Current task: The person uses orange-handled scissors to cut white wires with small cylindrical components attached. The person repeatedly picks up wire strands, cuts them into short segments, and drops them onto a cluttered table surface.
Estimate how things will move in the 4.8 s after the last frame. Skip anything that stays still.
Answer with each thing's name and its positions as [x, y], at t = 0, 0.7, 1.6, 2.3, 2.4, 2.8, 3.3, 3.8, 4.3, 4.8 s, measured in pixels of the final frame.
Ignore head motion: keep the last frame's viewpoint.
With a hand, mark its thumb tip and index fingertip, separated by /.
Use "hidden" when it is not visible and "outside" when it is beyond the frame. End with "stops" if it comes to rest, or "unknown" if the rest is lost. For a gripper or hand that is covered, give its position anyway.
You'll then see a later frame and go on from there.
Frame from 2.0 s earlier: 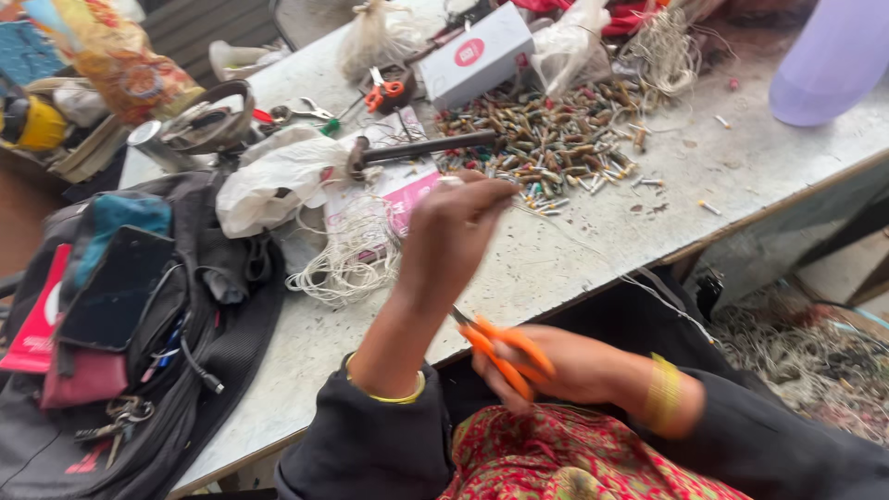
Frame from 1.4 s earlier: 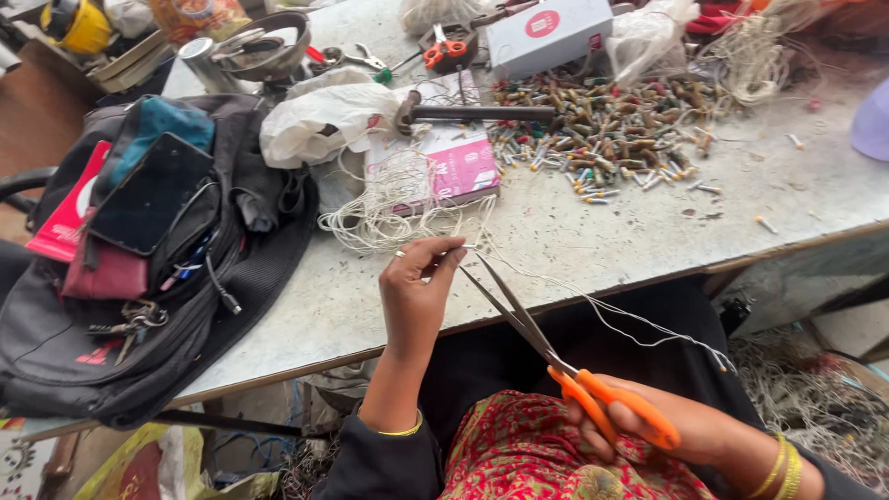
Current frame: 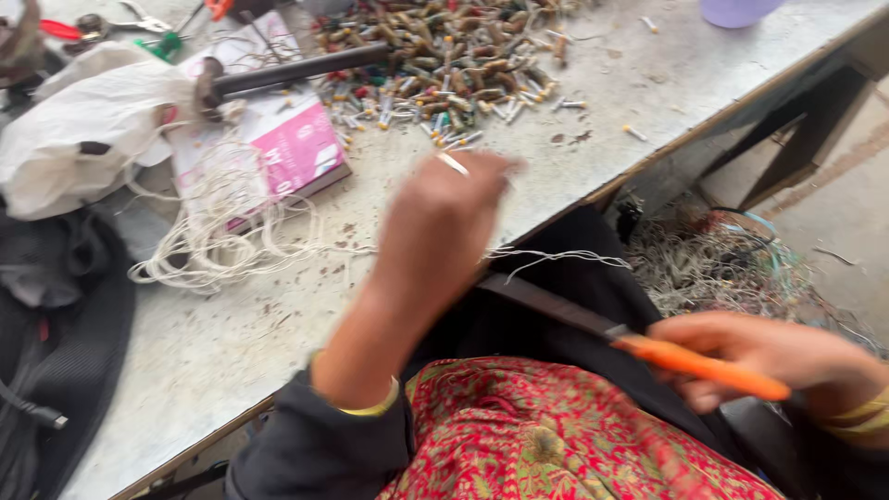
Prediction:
large orange-handled scissors: [625, 337] [709, 250] [371, 144] [452, 169] [451, 138] [449, 159] [493, 148] [544, 188] [499, 318] [445, 279]
white wire strand with small bulbs: [535, 256] [638, 226] [263, 254] [406, 255] [407, 269] [433, 317] [523, 295] [539, 310] [499, 246] [482, 235]
left hand: [489, 197]/[509, 172] [584, 213]/[616, 194] [202, 244]/[175, 237] [341, 230]/[324, 211] [346, 235]/[328, 229] [418, 290]/[406, 278] [494, 330]/[496, 324] [520, 326]/[523, 315] [351, 203]/[345, 195] [382, 218]/[371, 206]
right hand: [697, 405]/[663, 374] [687, 310]/[684, 281] [368, 220]/[373, 202] [438, 216]/[440, 198] [439, 207]/[444, 192] [438, 212]/[447, 197] [469, 208]/[476, 185] [565, 268]/[535, 257] [553, 316]/[509, 338] [510, 266]/[458, 339]

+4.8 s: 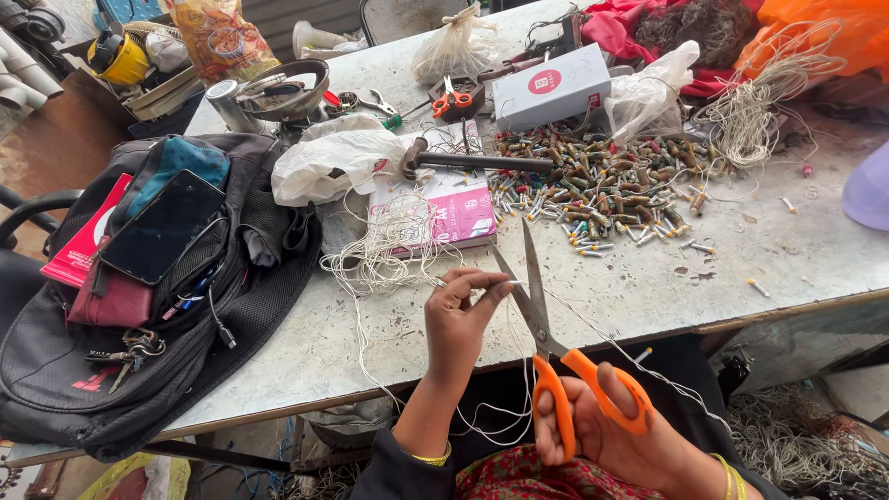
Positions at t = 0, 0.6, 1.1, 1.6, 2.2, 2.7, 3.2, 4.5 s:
large orange-handled scissors: [551, 353] [561, 331] outside [729, 324] [634, 339] [678, 307] [562, 342] [820, 260]
white wire strand with small bulbs: [590, 328] [544, 371] [558, 423] [634, 380] [566, 381] [570, 285] [610, 311] [642, 337]
left hand: [510, 288]/[505, 276] [515, 265]/[508, 259] [720, 449]/[728, 426] [569, 343]/[571, 342] [551, 427]/[559, 395] [514, 231]/[515, 214] [506, 216]/[509, 210] [591, 316]/[589, 301]
right hand: [613, 360]/[548, 409] [594, 352]/[561, 376] outside [711, 401]/[699, 369] [617, 409]/[613, 393] [645, 379]/[637, 348] [608, 369]/[564, 399] [811, 321]/[771, 313]

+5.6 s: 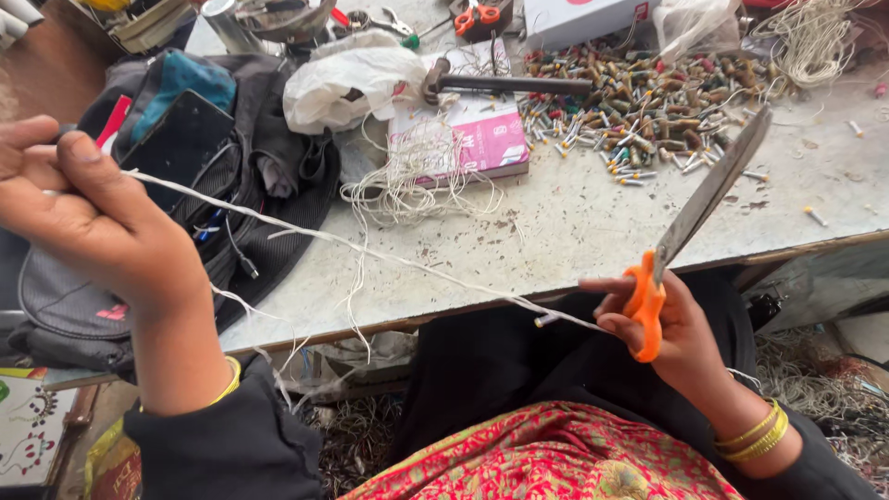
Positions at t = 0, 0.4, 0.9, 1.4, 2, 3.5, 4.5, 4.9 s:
large orange-handled scissors: [658, 261] [634, 242] [677, 225] [727, 218] [589, 255] [614, 232] [768, 196] [679, 237]
white wire strand with small bulbs: [375, 254] [440, 236] [579, 288] [624, 229] [647, 238] [663, 239] [634, 257] [577, 217]
left hand: [78, 154]/[60, 141] [287, 124]/[279, 130] [575, 298]/[574, 269] [583, 199]/[579, 194] [538, 135]/[532, 131] [584, 166]/[580, 157] [568, 153]/[554, 115] [399, 31]/[390, 7]
right hand: [606, 326]/[611, 299] [607, 306]/[604, 291] [639, 285]/[638, 271] [670, 272]/[678, 248] [627, 282]/[578, 308] [675, 255]/[595, 286] [757, 258]/[724, 243] [669, 289]/[666, 267]

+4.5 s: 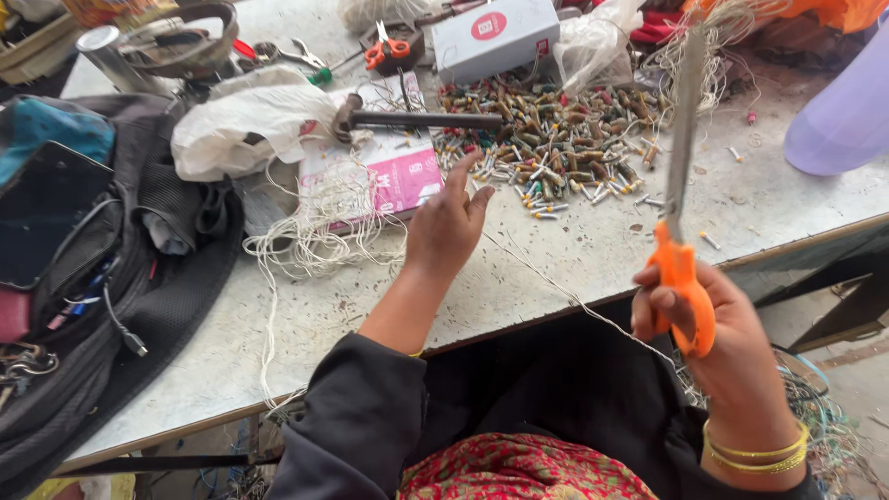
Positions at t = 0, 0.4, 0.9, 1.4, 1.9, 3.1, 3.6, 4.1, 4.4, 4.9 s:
large orange-handled scissors: [674, 229] [602, 267] [563, 281] [617, 265] [642, 245] [535, 290] [531, 294] [542, 269] [558, 252] [562, 249]
white wire strand with small bulbs: [563, 289] [497, 261] [443, 279] [516, 294] [556, 277] [581, 251] [573, 249] [580, 253] [585, 245] [598, 261]
left hand: [491, 189]/[473, 152] [289, 85]/[276, 60] [222, 93]/[217, 78] [407, 194]/[385, 149] [554, 299]/[549, 285] [483, 158]/[488, 154] [480, 158]/[480, 161] [498, 169]/[500, 169] [532, 187]/[529, 183] [543, 195]/[541, 188]
right hand: [668, 292]/[640, 275] [596, 321]/[593, 297] [554, 339]/[555, 322] [583, 331]/[586, 307] [593, 314]/[600, 292] [580, 325]/[523, 331] [588, 323]/[525, 340] [605, 298]/[526, 318] [627, 273]/[534, 301] [614, 281]/[543, 303]

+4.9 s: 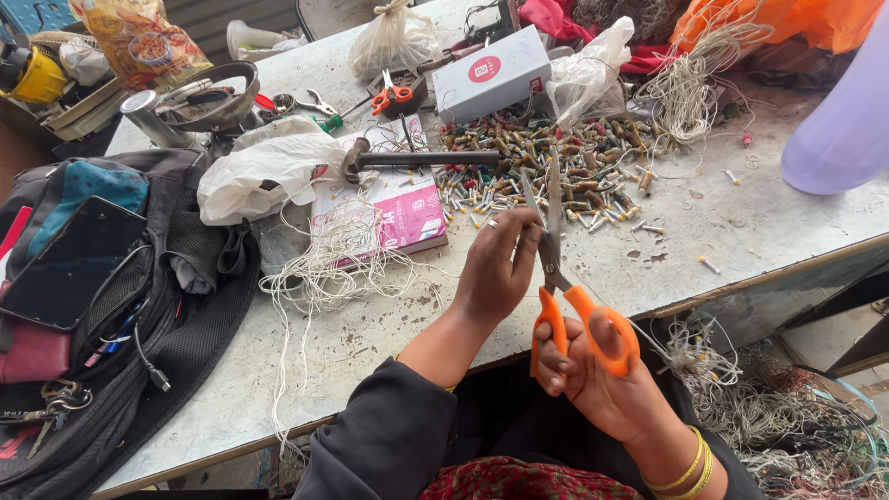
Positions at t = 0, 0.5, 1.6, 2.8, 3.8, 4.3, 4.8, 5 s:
large orange-handled scissors: [556, 281] [634, 253] [585, 297] [582, 330] [577, 332] [583, 318] [654, 366] [618, 345]
tangled bundle of white wires with bulbs: [697, 354] hidden [545, 375] [246, 415] [485, 418] [495, 418] [527, 420] [522, 423]
left hand: [535, 230]/[532, 224] [516, 204]/[498, 176] [311, 177]/[290, 176] [11, 376]/[27, 357] [454, 402]/[459, 399] [489, 439]/[480, 396] [483, 423]/[486, 407] [482, 425]/[483, 402]
right hand: [605, 310]/[540, 333] [648, 304]/[608, 301] [562, 357]/[562, 327] [555, 415]/[548, 379] [531, 402]/[540, 369] [540, 397]/[541, 362] [635, 398]/[613, 360] [576, 416]/[580, 366]

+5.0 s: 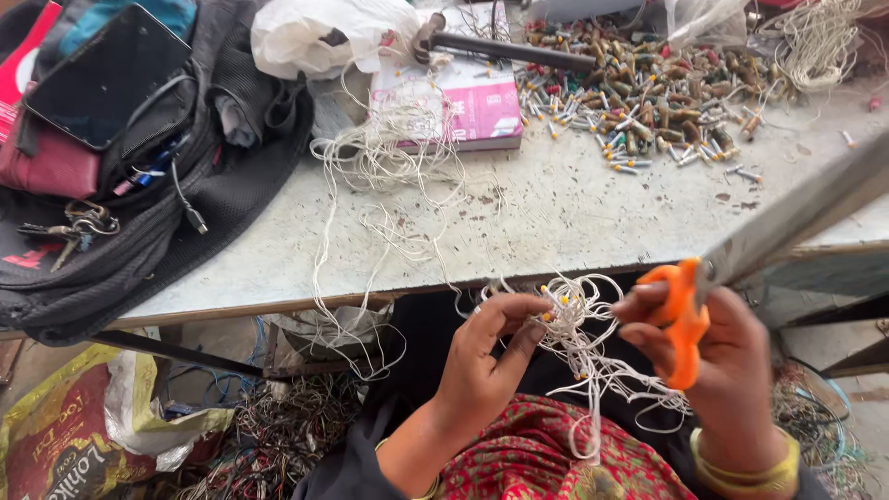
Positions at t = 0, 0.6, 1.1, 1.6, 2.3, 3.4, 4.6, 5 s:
large orange-handled scissors: [704, 275] [639, 256] [679, 236] [604, 264] [627, 244] [593, 288] [628, 263] [622, 267]
tangled bundle of white wires with bulbs: [583, 333] [567, 342] [578, 339] [519, 316] [550, 324] [550, 368] [533, 307] [531, 280]
left hand: [539, 329]/[545, 306] [540, 331]/[544, 280] [546, 336]/[550, 291] [451, 293]/[455, 272] [541, 366]/[537, 324] [551, 351]/[555, 303] [502, 196]/[519, 215] [552, 171]/[559, 200]
right hand: [635, 338]/[651, 291] [589, 329]/[597, 295] [618, 308]/[623, 276] [572, 345]/[569, 297] [589, 318]/[580, 293] [576, 344]/[576, 313] [614, 343]/[608, 299] [624, 343]/[622, 311]

